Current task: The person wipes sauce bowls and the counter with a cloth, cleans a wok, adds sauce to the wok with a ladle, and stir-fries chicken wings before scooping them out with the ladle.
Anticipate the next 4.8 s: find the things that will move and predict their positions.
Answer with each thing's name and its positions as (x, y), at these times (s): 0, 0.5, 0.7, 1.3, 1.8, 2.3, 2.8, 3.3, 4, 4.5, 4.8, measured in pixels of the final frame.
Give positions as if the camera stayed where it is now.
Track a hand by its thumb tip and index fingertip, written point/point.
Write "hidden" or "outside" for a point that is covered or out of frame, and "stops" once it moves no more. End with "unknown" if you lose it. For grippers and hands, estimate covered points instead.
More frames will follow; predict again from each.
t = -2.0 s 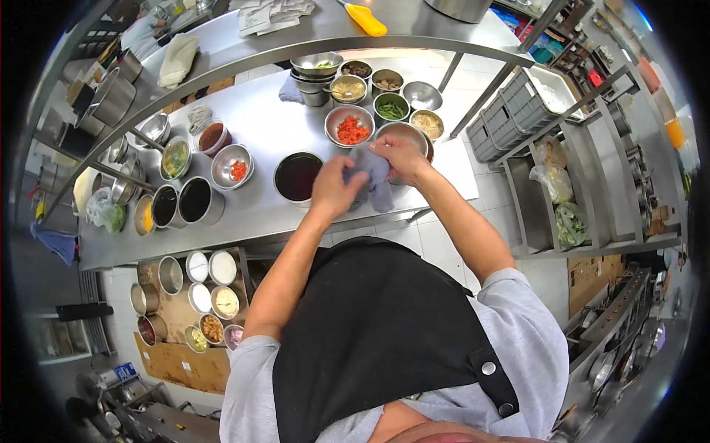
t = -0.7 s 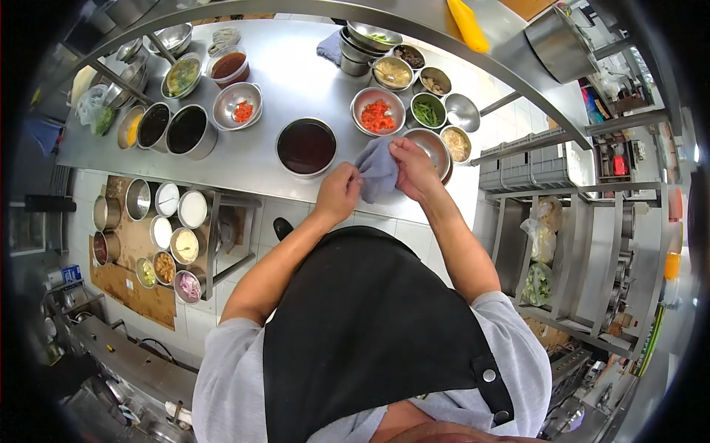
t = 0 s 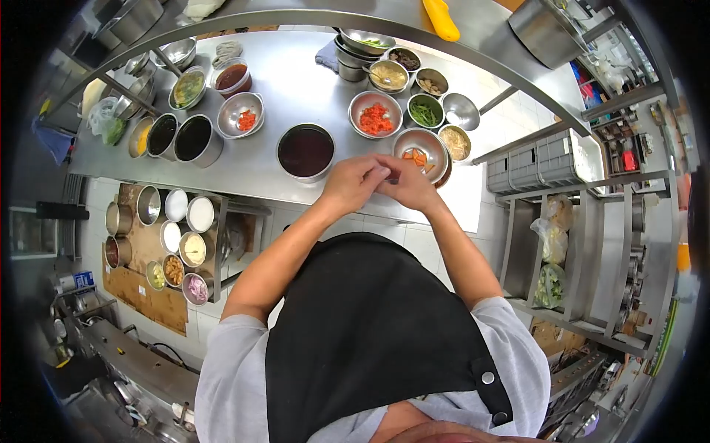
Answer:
blue-grey wiping cloth: (359, 175) (348, 179) (345, 172) (326, 164) (328, 169) (333, 179) (332, 173) (315, 112) (336, 145) (345, 157) (322, 129)
left hand: (382, 167)/(377, 170) (356, 148)/(355, 149) (351, 145)/(352, 145) (296, 123)/(300, 123) (281, 142)/(280, 139) (278, 143)/(270, 147) (280, 158)/(276, 158) (282, 130)/(278, 125) (285, 148)/(281, 151) (296, 172)/(291, 180) (287, 158)/(281, 167)
right hand: (377, 178)/(371, 159) (380, 161)/(378, 161) (362, 127)/(353, 135) (319, 121)/(304, 123) (330, 164)/(324, 161) (334, 157)/(327, 153) (338, 168)/(332, 152) (309, 112)/(310, 106) (324, 150)/(330, 135) (332, 164)/(347, 142) (325, 142)/(312, 125)

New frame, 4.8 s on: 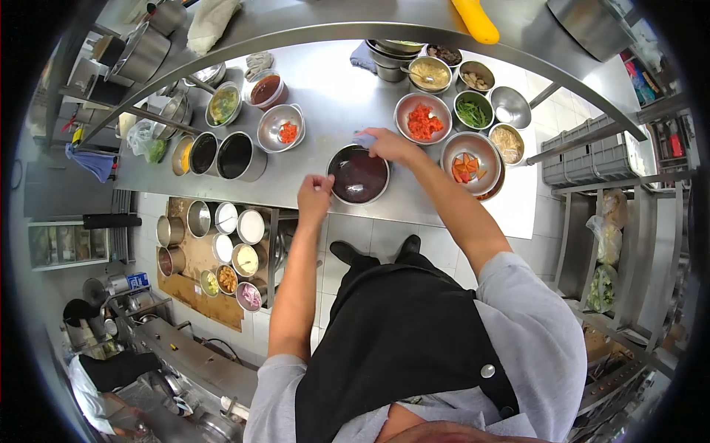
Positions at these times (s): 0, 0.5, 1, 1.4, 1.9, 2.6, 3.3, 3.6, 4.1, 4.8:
blue-grey wiping cloth: (365, 138) (395, 161) (392, 203) (374, 186) (332, 127) (379, 175) (370, 156) (360, 139) (365, 147) hidden
steel pot of dark red sauce: (358, 174) (359, 173) (350, 174) (291, 198) (265, 236) (282, 187) (282, 160) (282, 155) (266, 154) (266, 154)
left hand: (331, 174)/(326, 182) (336, 175)/(333, 180) (325, 186)/(324, 186) (268, 213)/(265, 215) (255, 256)/(251, 256) (265, 206)/(263, 208) (262, 177)/(262, 183) (263, 185)/(269, 190) (370, 357)/(381, 351) outside/(360, 433)
right hand: (370, 152)/(355, 135) (385, 162)/(389, 151) (404, 192)/(408, 176) (358, 189)/(371, 167) (328, 141)/(313, 132) (373, 188)/(368, 168) (364, 168)/(359, 145) (360, 150)/(352, 130) (336, 143)/(331, 124) (330, 333)/(326, 325)

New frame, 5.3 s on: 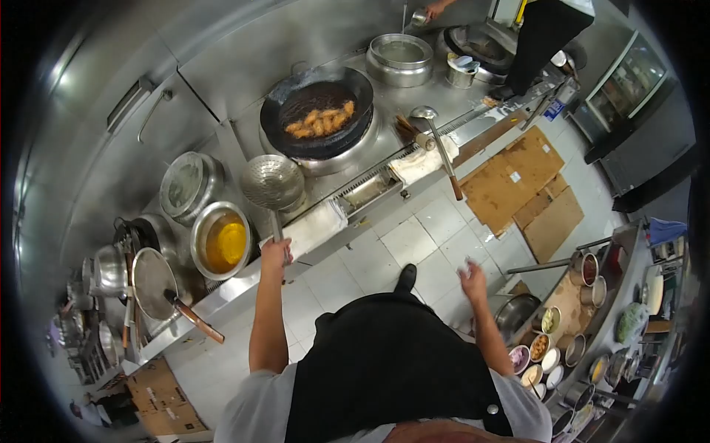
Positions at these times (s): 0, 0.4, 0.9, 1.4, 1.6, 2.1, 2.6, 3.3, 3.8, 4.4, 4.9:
perforated steel skimmer: (272, 184) (255, 116) (252, 104) (293, 108) (305, 109) (312, 113) (303, 114) (283, 190) stops
long steel ladle: (437, 144) (437, 143) (435, 110) (361, 110) (357, 116) (337, 78) (349, 90) (432, 138) hidden hidden hidden
batch of fried chicken wings: (321, 121) (321, 121) (321, 121) (321, 121) (329, 118) (318, 113) (309, 112) (285, 191) stops
left hand: (288, 233)/(289, 237) (265, 175)/(247, 166) (249, 161)/(234, 151) (275, 152)/(271, 152) (296, 149)/(295, 150) (303, 155)/(302, 156) (303, 162)/(303, 163) (301, 233)/(308, 235) (379, 394)/(374, 392) unknown
right hand: (459, 267)/(469, 257) (444, 175)/(450, 158) (442, 153)/(444, 141) (369, 145)/(370, 144) (361, 153)/(364, 156) (350, 119)/(350, 116) (376, 127)/(374, 122) (449, 169)/(452, 150) (398, 317)/(394, 308) (337, 385)/(337, 378) (335, 391)/(334, 385)

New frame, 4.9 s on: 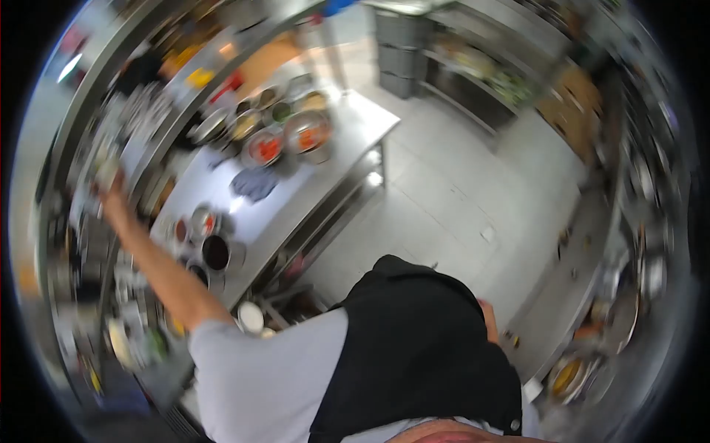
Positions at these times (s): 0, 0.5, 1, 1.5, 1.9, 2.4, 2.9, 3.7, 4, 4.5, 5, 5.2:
folded white towel: (108, 172) (564, 198) outside outside outside outside (527, 431) (605, 345) (613, 333) stops
black wok: outside outside outside outside outside outside outside (605, 371) (612, 361) (617, 361) (621, 361) (624, 361)
long steel ladle: hidden outside outside outside outside outside outside (604, 414) (613, 401) (619, 399) (624, 397) (630, 393)
left hand: (116, 170)/(110, 171) (554, 181)/(558, 163) outside outside outside outside (533, 439)/(532, 438) (612, 350)/(612, 347) (621, 336)/(619, 335) (625, 334)/(623, 332) stops
right hand: (473, 297)/(473, 297) (473, 381)/(476, 380) outside outside outside outside outside (587, 436)/(593, 437) (601, 422)/(606, 422) (614, 417)/(617, 416) (621, 411)/(624, 411) (626, 407)/(629, 408)

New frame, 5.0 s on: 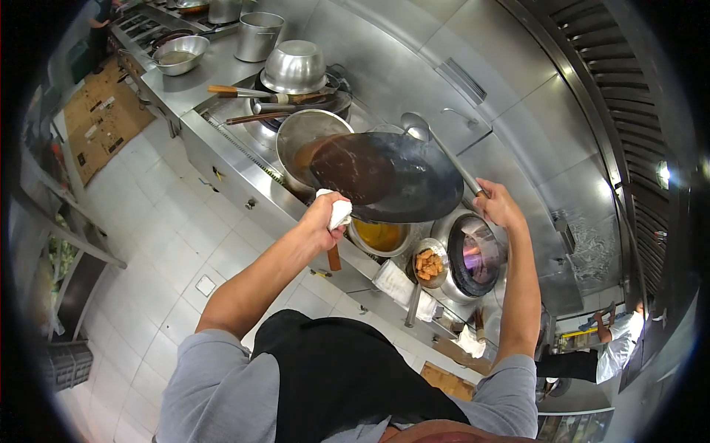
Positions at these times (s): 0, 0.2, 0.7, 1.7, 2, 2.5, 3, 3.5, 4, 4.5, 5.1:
folded white towel: (337, 209) (338, 205) (342, 197) (465, 272) (474, 270) (369, 307) (334, 309) (309, 310) (284, 314) (279, 337) (339, 295)
black wok: (386, 177) (389, 171) (395, 146) (476, 254) stops
long steel ladle: (442, 150) (440, 137) (432, 98) (513, 280) (495, 215) (431, 182) (497, 215) (496, 256) (492, 293) (433, 175) (466, 205)
left hand: (345, 195)/(344, 203) (347, 191)/(344, 199) (349, 183)/(351, 190) (473, 268)/(472, 268) (482, 265)/(477, 272) (383, 311)/(366, 296) (293, 355)/(285, 350) (320, 310)/(307, 305) (294, 316)/(284, 309) (290, 334)/(279, 334) (349, 299)/(343, 289)
right hand: (475, 200)/(474, 180) (475, 189)/(475, 170) (470, 145)/(467, 126) (491, 325)/(495, 321) (502, 260)/(501, 250) (437, 189)/(436, 193) (502, 235)/(499, 233) (507, 308)/(504, 308) (476, 325)/(489, 317) (433, 208)/(436, 199) (478, 230)/(473, 231)

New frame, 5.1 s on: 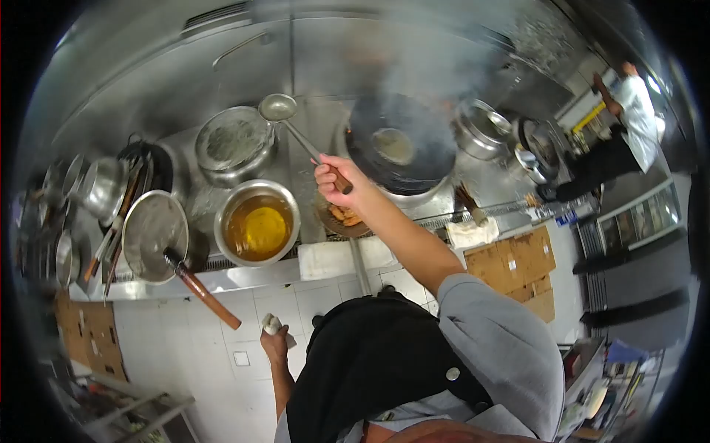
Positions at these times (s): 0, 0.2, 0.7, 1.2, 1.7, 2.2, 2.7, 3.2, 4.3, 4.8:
folded white towel: (274, 327) (290, 291) (388, 191) (400, 180) (393, 180) (394, 180) (398, 175) (393, 177) (373, 151) (412, 131)
black wok: (399, 144) (399, 144) (399, 144) (404, 143) (402, 141) (400, 140) (403, 138) (400, 140) (401, 137) (420, 128)
long steel ladle: (297, 133) (368, 132) (460, 151) (484, 197) stops
bamboo wok brush: (470, 205) (470, 205) (470, 205) (470, 205) (475, 218) (388, 120) (401, 136) (381, 145) (502, 241) (498, 162)
left hand: (285, 324)/(275, 316) (306, 288)/(297, 282) (379, 171)/(391, 182) (406, 169)/(403, 171) (397, 168)/(392, 169) (397, 172)/(395, 174) (406, 167)/(399, 167) (396, 166)/(391, 167) (383, 149)/(379, 146) (422, 132)/(412, 124)
right hand: (323, 152)/(319, 159) (406, 162)/(408, 169) (487, 198)/(486, 185) (490, 218)/(495, 205) (477, 219)/(478, 209) (396, 128)/(398, 127) (418, 147)/(419, 144) (407, 152)/(406, 151) (511, 250)/(507, 248) (513, 168)/(506, 167)

